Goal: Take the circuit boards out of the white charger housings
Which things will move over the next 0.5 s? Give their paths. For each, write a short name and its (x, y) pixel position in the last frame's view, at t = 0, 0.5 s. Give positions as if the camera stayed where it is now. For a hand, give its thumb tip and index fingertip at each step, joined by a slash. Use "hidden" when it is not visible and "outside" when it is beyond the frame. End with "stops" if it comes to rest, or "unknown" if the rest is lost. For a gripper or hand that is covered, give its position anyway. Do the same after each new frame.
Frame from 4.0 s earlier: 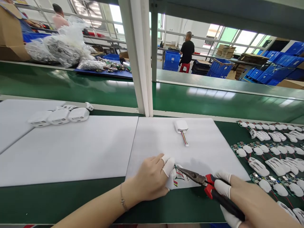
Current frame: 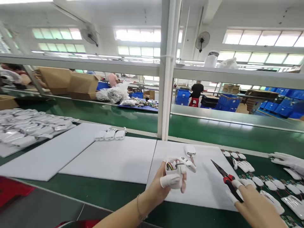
red and black needle-nose pliers: (212, 186) (216, 175)
white charger housing with wires: (174, 175) (164, 171)
left hand: (179, 176)/(179, 164) (160, 153)/(178, 171)

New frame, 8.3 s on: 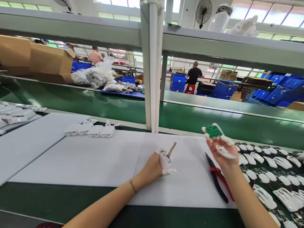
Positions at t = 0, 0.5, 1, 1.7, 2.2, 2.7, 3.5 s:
white charger housing with wires: (164, 161) (164, 162) (165, 165) (159, 168) (158, 166) (159, 166) (161, 171)
green circuit board with wired white cover: (213, 132) (202, 147) (193, 151) (183, 159) (190, 153) (183, 157) (176, 163)
left hand: (175, 169)/(167, 155) (170, 163)/(169, 159) (171, 158)/(168, 166) (170, 165)/(173, 164) (164, 153)/(163, 156) (174, 164)/(171, 168) (169, 166)/(169, 171)
right hand: (218, 135)/(212, 129) (202, 150)/(201, 142) (194, 152)/(187, 148) (183, 166)/(182, 149) (192, 158)/(191, 145) (180, 165)/(183, 149) (175, 171)/(172, 154)

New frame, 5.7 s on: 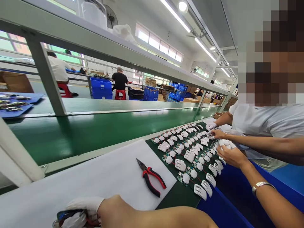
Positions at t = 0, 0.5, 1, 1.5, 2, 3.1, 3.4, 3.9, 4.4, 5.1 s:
green circuit board with wired white cover: (72, 218) (72, 218) (72, 218) (69, 213) (75, 210) (70, 220) (67, 218) (72, 208) (66, 212) (72, 206)

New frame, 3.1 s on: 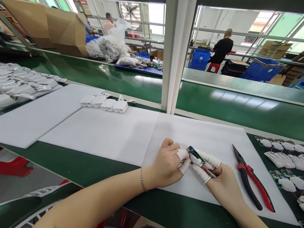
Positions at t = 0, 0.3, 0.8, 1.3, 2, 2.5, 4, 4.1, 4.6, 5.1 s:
white charger housing with wires: hidden hidden hidden hidden hidden (181, 150) (180, 157) (180, 157) (182, 160) (184, 163)
green circuit board with wired white cover: (196, 157) (196, 155) (198, 151) (198, 152) (199, 150) (206, 149) (194, 160) (194, 159) (191, 161) (191, 162)
left hand: (187, 156)/(185, 161) (187, 155)/(186, 160) (188, 152)/(188, 153) (185, 153)/(191, 153) (188, 152)/(187, 150) (182, 159)/(183, 149) (176, 159)/(185, 152) (176, 159)/(185, 151) (177, 159)/(187, 153) (181, 165)/(193, 156)
right hand: (189, 164)/(188, 151) (189, 163)/(188, 152) (190, 159)/(188, 148) (190, 158)/(189, 149) (193, 158)/(191, 146) (206, 151)/(202, 138) (196, 170)/(190, 149) (195, 169)/(189, 149) (194, 171)/(184, 155) (202, 163)/(193, 141)

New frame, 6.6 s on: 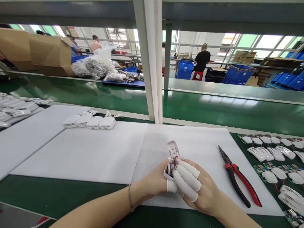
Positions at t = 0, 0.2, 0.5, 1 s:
white charger housing with wires: (171, 173) (169, 170) (171, 166) (175, 180)
green circuit board with wired white cover: (173, 168) (172, 166) (172, 163) (181, 179)
left hand: (183, 192)/(181, 173) (184, 185)/(184, 171) (184, 177)/(180, 163) (172, 171)/(184, 167)
right hand: (184, 183)/(173, 178) (182, 180)/(172, 174) (179, 175)/(178, 159) (235, 170)/(236, 173)

